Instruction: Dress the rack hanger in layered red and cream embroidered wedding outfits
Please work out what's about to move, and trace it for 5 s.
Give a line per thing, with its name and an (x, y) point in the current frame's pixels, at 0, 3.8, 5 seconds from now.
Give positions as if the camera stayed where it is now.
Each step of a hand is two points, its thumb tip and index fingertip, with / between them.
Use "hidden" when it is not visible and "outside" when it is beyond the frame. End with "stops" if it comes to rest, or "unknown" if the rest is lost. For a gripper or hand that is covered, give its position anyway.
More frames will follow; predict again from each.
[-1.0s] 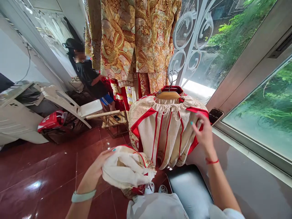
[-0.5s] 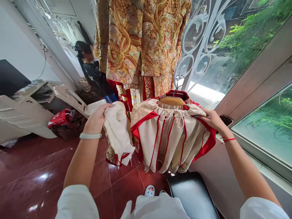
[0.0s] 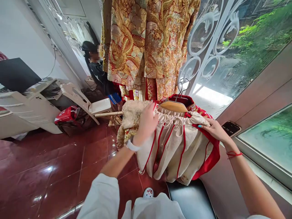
cream embroidered jacket with red trim: (133, 123) (152, 133) (169, 124)
left hand: (153, 112)/(155, 102) (148, 117)/(148, 111) (208, 130)/(214, 129)
right hand: (197, 125)/(193, 119) (217, 112)/(220, 115) (243, 141)/(245, 140)

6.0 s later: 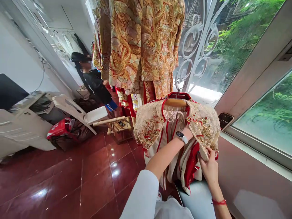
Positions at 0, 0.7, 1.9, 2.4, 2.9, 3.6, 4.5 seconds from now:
right hand: (199, 155)/(204, 150) (206, 108)/(201, 105) (205, 119)/(208, 122) (213, 114)/(208, 113) unknown

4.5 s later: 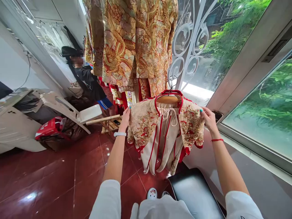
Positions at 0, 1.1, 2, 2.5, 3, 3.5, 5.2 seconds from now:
cream embroidered jacket with red trim: (166, 123) (167, 123) (167, 133) (168, 129) stops
left hand: (130, 108)/(130, 107) (138, 147)/(135, 149) (159, 168)/(156, 168) (159, 164)/(156, 164) (160, 167)/(157, 167) (163, 168)/(160, 165) (164, 166)/(161, 167)
right hand: (202, 111)/(200, 110) (195, 160)/(196, 160) unknown

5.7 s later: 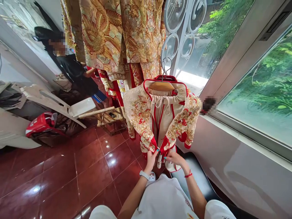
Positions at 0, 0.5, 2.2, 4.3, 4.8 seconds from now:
right hand: (163, 154)/(166, 156) (165, 139)/(164, 141) (161, 152)/(160, 154) (160, 143)/(165, 148) (159, 144)/(162, 149)

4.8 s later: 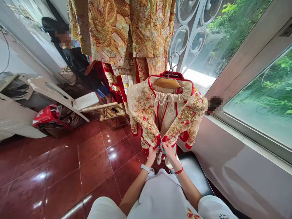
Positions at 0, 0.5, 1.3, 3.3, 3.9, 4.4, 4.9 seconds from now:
left hand: (160, 146)/(158, 146) (155, 146)/(153, 147) (128, 92)/(131, 92) unknown
right hand: (161, 143)/(163, 147) (170, 130)/(170, 134) (208, 98)/(205, 98) (178, 122)/(176, 125) (177, 124)/(175, 126) (181, 134)/(181, 134) (161, 128)/(162, 130)

